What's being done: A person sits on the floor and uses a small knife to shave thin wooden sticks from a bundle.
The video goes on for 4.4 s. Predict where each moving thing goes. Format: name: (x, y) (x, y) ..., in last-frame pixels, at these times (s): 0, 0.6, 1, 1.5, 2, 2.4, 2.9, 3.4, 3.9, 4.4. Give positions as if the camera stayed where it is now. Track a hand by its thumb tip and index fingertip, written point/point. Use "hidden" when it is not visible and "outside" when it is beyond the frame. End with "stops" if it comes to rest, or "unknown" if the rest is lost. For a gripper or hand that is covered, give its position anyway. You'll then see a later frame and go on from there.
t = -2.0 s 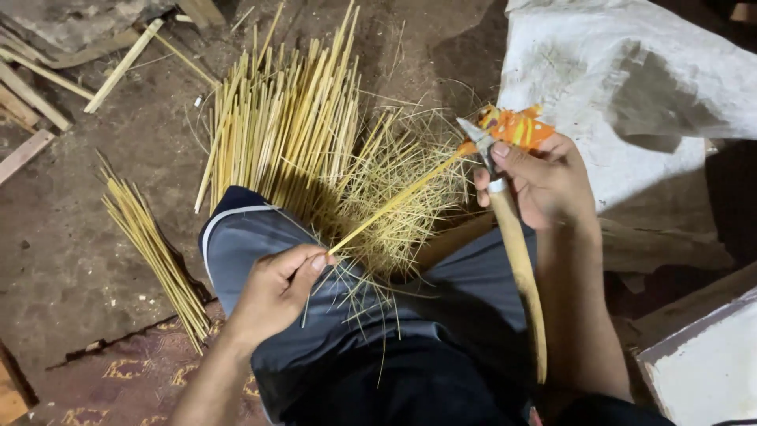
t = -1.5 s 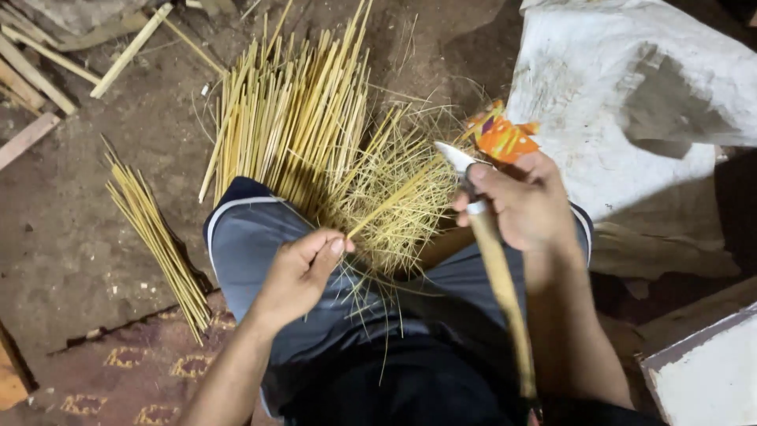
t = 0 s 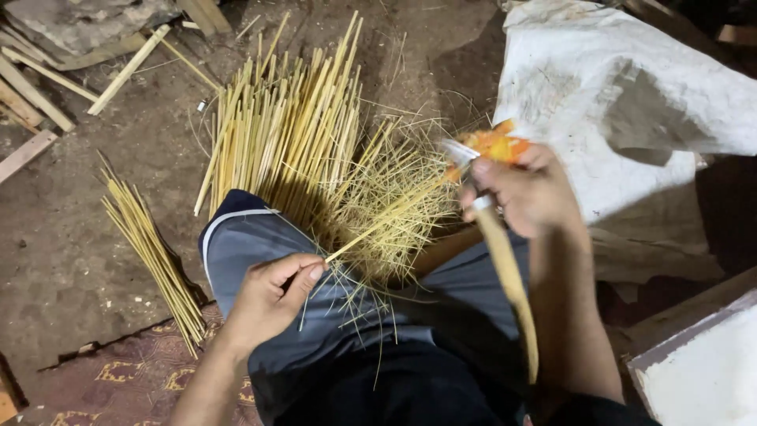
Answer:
knife with long wooden handle: (502, 253) (475, 257) (459, 284) (466, 287) (467, 289) (527, 237) (524, 242) (486, 276) (508, 256) (527, 234)
thin yellow wooden stick: (408, 204) (366, 202) (446, 165) (444, 181) (435, 184) (416, 189) (431, 194) (445, 184) (430, 200) (408, 197)
left hand: (318, 272)/(327, 265) (411, 216)/(418, 206) (363, 234)/(374, 229) (359, 253)/(374, 255) (347, 261)/(364, 269) (334, 266)/(350, 272) (324, 273)/(340, 273) (347, 260)/(363, 273) (330, 269)/(341, 281) (317, 265)/(331, 266)
right hand: (483, 164)/(476, 171) (448, 169)/(444, 162) (420, 205)/(412, 196) (424, 216)/(412, 203) (429, 209)/(425, 208) (509, 143)/(503, 146) (510, 154)/(503, 144) (450, 204)/(439, 196) (486, 170)/(478, 163) (510, 147)/(507, 145)

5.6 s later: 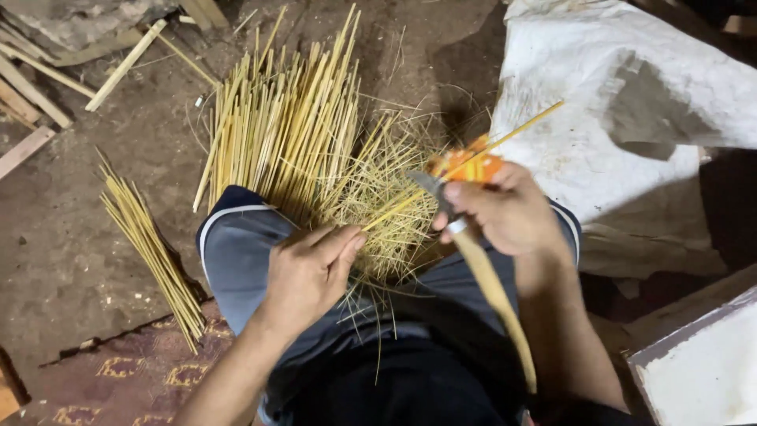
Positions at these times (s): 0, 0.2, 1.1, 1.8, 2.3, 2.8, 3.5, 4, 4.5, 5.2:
knife with long wooden handle: (484, 272) (463, 291) (498, 261) (398, 270) (274, 249) (205, 288) (234, 234) (394, 227) (434, 241) (459, 262)
thin yellow wooden stick: (447, 175) (450, 178) (410, 197) (275, 213) (116, 238) hidden hidden hidden hidden hidden
thin yellow wooden stick: hidden hidden hidden hidden hidden hidden hidden hidden (352, 124) (423, 176)
left hand: (357, 240)/(363, 230) (369, 233)/(377, 227) (330, 247)/(337, 239) (262, 268)/(267, 258) (157, 292)/(156, 286) (146, 297)/(149, 288) (166, 222)/(160, 214) (292, 115)/(292, 130) (318, 201)/(333, 207) (353, 237)/(360, 229)
right hand: (449, 189)/(440, 175) (424, 216)/(412, 200) (479, 169)/(477, 168) (340, 208)/(342, 202) (189, 189)/(199, 189) (118, 234)/(132, 232) (159, 168)/(175, 178) (345, 140)/(352, 148) (403, 152)/(399, 158) (423, 191)/(421, 182)

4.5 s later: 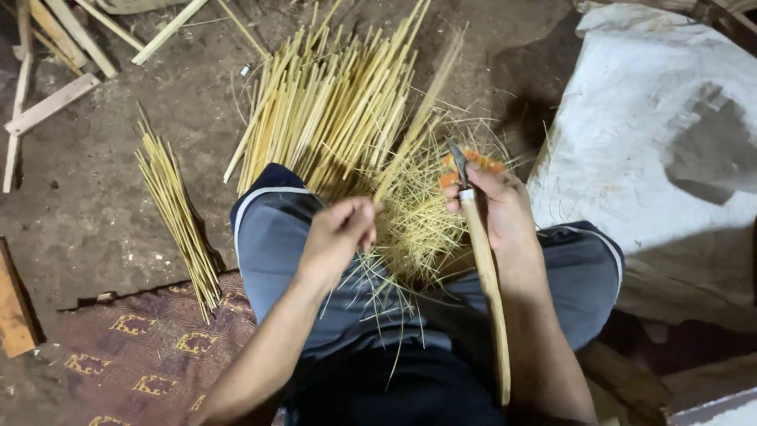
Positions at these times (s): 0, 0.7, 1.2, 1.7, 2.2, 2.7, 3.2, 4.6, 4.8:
knife with long wooden handle: (485, 263) (519, 295) (500, 320) (562, 286) (599, 267) (564, 270) (537, 307) (502, 325) (526, 312)
thin yellow wooden stick: (416, 124) (492, 195) (502, 196) (479, 209) (467, 198) (481, 208) (495, 204) (502, 197) (502, 204)
left hand: (367, 202)/(381, 210) (403, 249)/(412, 241) (412, 259)/(425, 254) (394, 264)/(408, 273) (382, 271)/(393, 271) (380, 268)/(394, 277) (392, 269)/(405, 278) (402, 261)/(418, 268) (397, 265)/(412, 274)
right hand: (466, 163)/(459, 167) (489, 211)/(487, 201) (467, 231)/(463, 215) (562, 189)/(561, 177) (605, 159)/(598, 163) (556, 180)/(553, 173) (502, 217)/(492, 210) (475, 235)/(466, 219) (491, 223)/(478, 207)

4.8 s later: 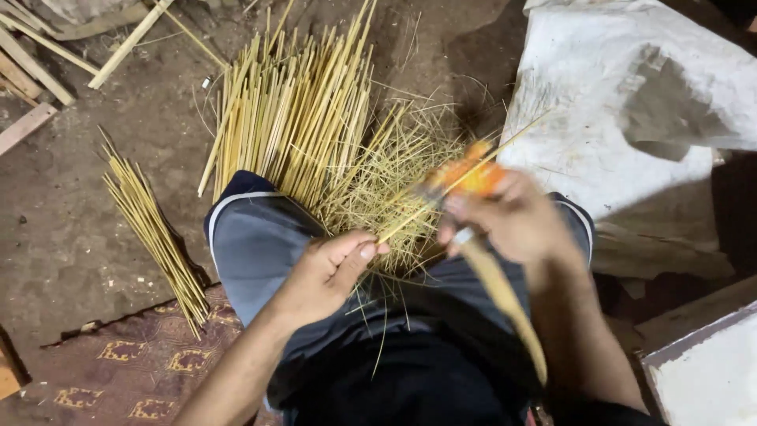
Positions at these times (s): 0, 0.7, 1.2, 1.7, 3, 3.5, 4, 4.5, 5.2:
knife with long wooden handle: (493, 278) (578, 226) (480, 265) (466, 284) (479, 267) (459, 289) (530, 232) (478, 273) (456, 286)
thin yellow wooden stick: (459, 180) (390, 184) (378, 208) (431, 183) (417, 192) (424, 188) (401, 200) (410, 194) (416, 189)
left hand: (368, 250)/(385, 257) (319, 264)/(335, 259) (397, 252)/(399, 234) (360, 249)/(367, 246) (344, 259)/(354, 252) (355, 262)/(369, 260) (326, 274)/(338, 268) (331, 268)/(346, 270) (344, 258)/(356, 256)
right hand: (451, 200)/(439, 186) (572, 127)/(567, 124) (449, 176)/(438, 167) (420, 211)/(405, 195) (436, 190)/(425, 185) (405, 227)/(386, 215) (511, 142)/(499, 132) (434, 189)/(430, 183) (405, 219)/(390, 205)

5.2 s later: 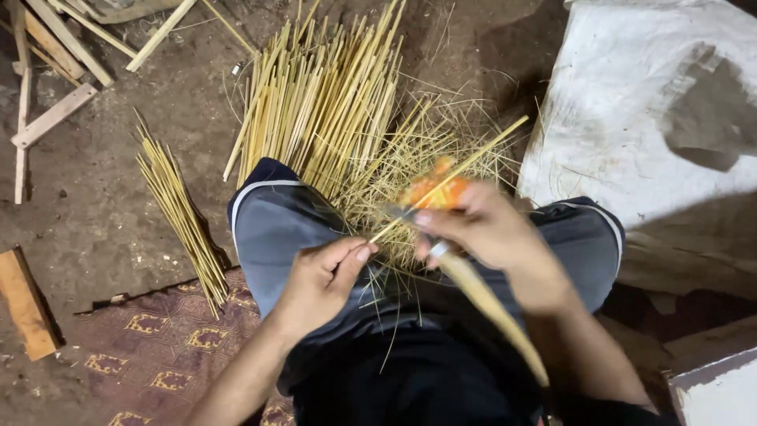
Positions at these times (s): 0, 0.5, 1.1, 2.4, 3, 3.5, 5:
knife with long wooden handle: (475, 289) (541, 235) (517, 258) (506, 276) (520, 269) (520, 275) (280, 240)
thin yellow wooden stick: (440, 186) (427, 200) (183, 169) (455, 183) (428, 201) (408, 216) (163, 231)
left hand: (363, 252)/(375, 251) (341, 262)/(352, 258) (320, 211)/(315, 195) (369, 238)/(373, 230) (383, 238)/(390, 232) (374, 242)/(379, 232) (175, 236)/(168, 239)
right hand: (427, 217)/(412, 201) (516, 147)/(510, 142) (490, 156)/(483, 145) (467, 189)/(458, 180) (486, 175)/(479, 163) (493, 183)/(479, 165) (198, 173)/(214, 181)

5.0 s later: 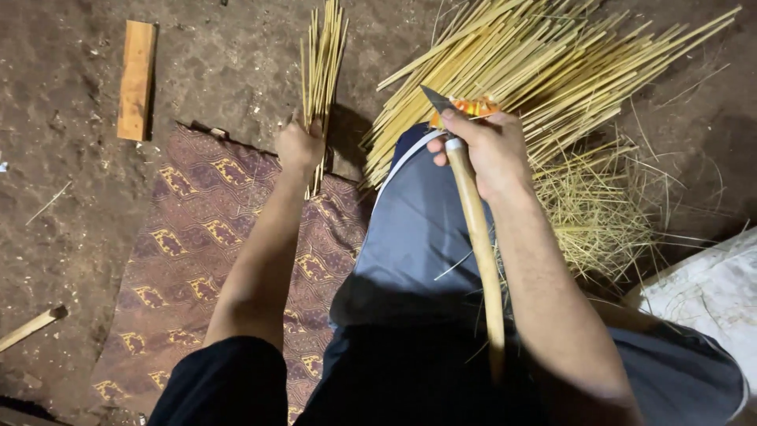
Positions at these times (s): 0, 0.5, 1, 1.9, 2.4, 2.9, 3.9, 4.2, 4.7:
knife with long wooden handle: (477, 225) (619, 271) (619, 338) (626, 381) outside (657, 401) (667, 424) outside outside
thin greenish wooden stick: hidden hidden hidden (708, 224) (594, 223) (699, 275) (744, 302) (690, 304) (612, 281)
left hand: (320, 124)/(310, 122) (527, 115)/(525, 113) (525, 137)/(523, 125) (558, 267)/(563, 263) (488, 263)/(493, 258) (531, 283)/(533, 283) (548, 296)/(554, 301) (494, 287)/(497, 291) (482, 293)/(491, 296)
right hand: (450, 109)/(455, 126) (651, 149)/(641, 164) (653, 226)/(640, 234) (658, 273)/(646, 263) outside (669, 290)/(670, 277) (667, 319)/(664, 292) outside outside

